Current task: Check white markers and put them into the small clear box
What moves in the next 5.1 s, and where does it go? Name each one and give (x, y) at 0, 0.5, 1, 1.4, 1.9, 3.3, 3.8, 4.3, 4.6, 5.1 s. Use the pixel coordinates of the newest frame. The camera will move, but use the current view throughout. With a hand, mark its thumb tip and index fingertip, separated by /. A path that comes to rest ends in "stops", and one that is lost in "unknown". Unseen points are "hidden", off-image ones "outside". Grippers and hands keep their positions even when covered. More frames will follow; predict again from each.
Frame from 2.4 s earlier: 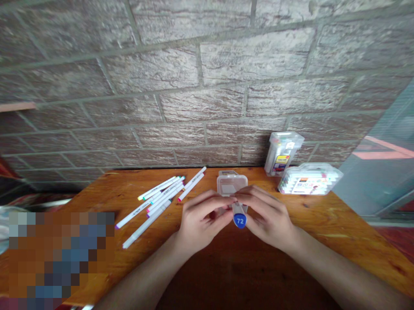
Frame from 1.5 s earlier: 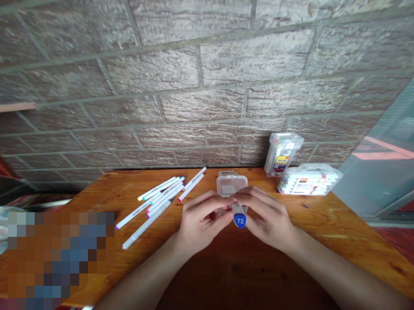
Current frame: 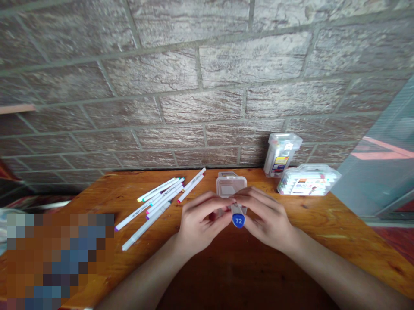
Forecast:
white marker with blue ends: (237, 214) (224, 196) (241, 193) (242, 209) (246, 212) (240, 229) stops
left hand: (234, 213)/(236, 204) (219, 194)/(220, 192) (225, 196)/(221, 190) (227, 205)/(230, 199) (232, 209)/(232, 205) (237, 212)/(234, 210) stops
right hand: (235, 213)/(230, 206) (235, 209)/(229, 199) (245, 195)/(250, 188) (243, 218)/(242, 203) (246, 217)/(243, 204) (235, 228)/(233, 214) stops

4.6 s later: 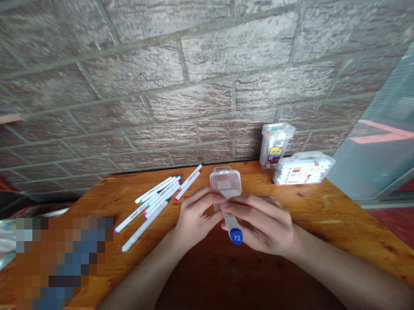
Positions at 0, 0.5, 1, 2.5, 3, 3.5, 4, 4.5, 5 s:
white marker with blue ends: (231, 222) (231, 223) (237, 205) (229, 181) (229, 181) (228, 184) (241, 188) (232, 192) (224, 201)
left hand: (229, 207)/(227, 206) (230, 208)/(227, 206) (231, 208)/(229, 204) (213, 193)/(209, 186) (212, 188)/(209, 184) (209, 183)/(200, 172) (195, 175)/(199, 174) (204, 178)/(205, 178) (207, 181)/(208, 184)
right hand: (227, 223)/(222, 209) (227, 224)/(223, 209) (232, 211)/(231, 205) (252, 175)/(251, 166) (251, 176)/(249, 168) (247, 193)/(245, 186) (257, 191)/(257, 189) (237, 201)/(234, 197) (224, 206)/(218, 195)

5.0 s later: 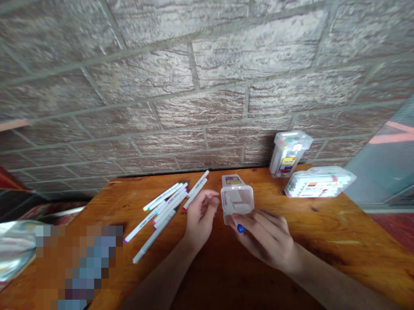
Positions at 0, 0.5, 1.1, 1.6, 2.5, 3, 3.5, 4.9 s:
white marker with blue ends: (238, 223) (232, 216) (229, 214) (228, 212) (227, 208) stops
right hand: (237, 226)/(233, 218) (231, 221)/(229, 212) (227, 220)/(227, 209) (228, 216)/(226, 208) (232, 213)/(224, 204) (231, 213)/(226, 198) (230, 212)/(224, 202) (231, 212)/(222, 199)

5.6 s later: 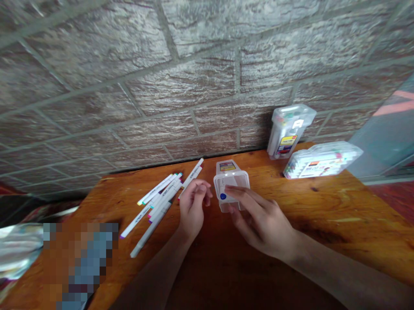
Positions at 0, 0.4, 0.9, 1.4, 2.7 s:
left hand: (205, 184)/(210, 189) (208, 188)/(211, 195) (191, 187)/(192, 186) unknown
right hand: (235, 209)/(224, 194) (233, 227)/(244, 242) (244, 209)/(253, 223) (252, 187)/(252, 196) (327, 217)/(298, 231)

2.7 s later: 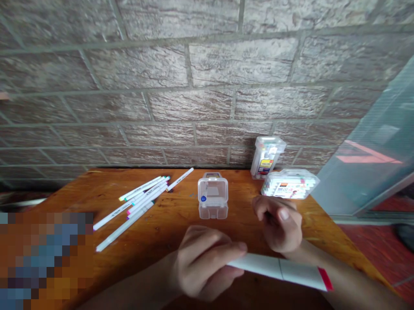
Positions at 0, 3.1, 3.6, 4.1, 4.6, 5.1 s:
wide clear marker case with handle: (289, 185) (276, 194) (279, 190) (281, 185) (284, 181) (283, 179)
left hand: (239, 267)/(245, 251) (259, 280)/(261, 264) (257, 277)/(261, 264) (253, 255)/(259, 256) (253, 257)/(260, 256) (256, 264)/(261, 265)
right hand: (279, 209)/(262, 227) (269, 193)/(276, 172) unknown

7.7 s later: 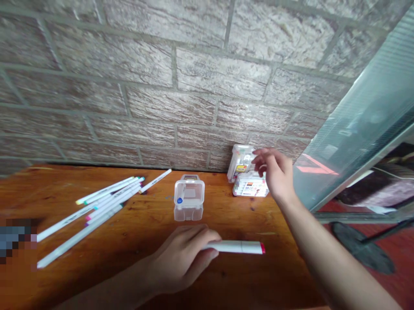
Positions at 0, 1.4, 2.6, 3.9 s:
white marker with red ends: (230, 246) (192, 205) (199, 208) (199, 210)
left hand: (213, 249)/(219, 245) (169, 202)/(180, 197) (181, 208)/(185, 206) (184, 208)/(186, 206)
right hand: (260, 147)/(250, 154) (217, 200)/(214, 213) (218, 206)/(214, 203) (213, 208)/(212, 206)

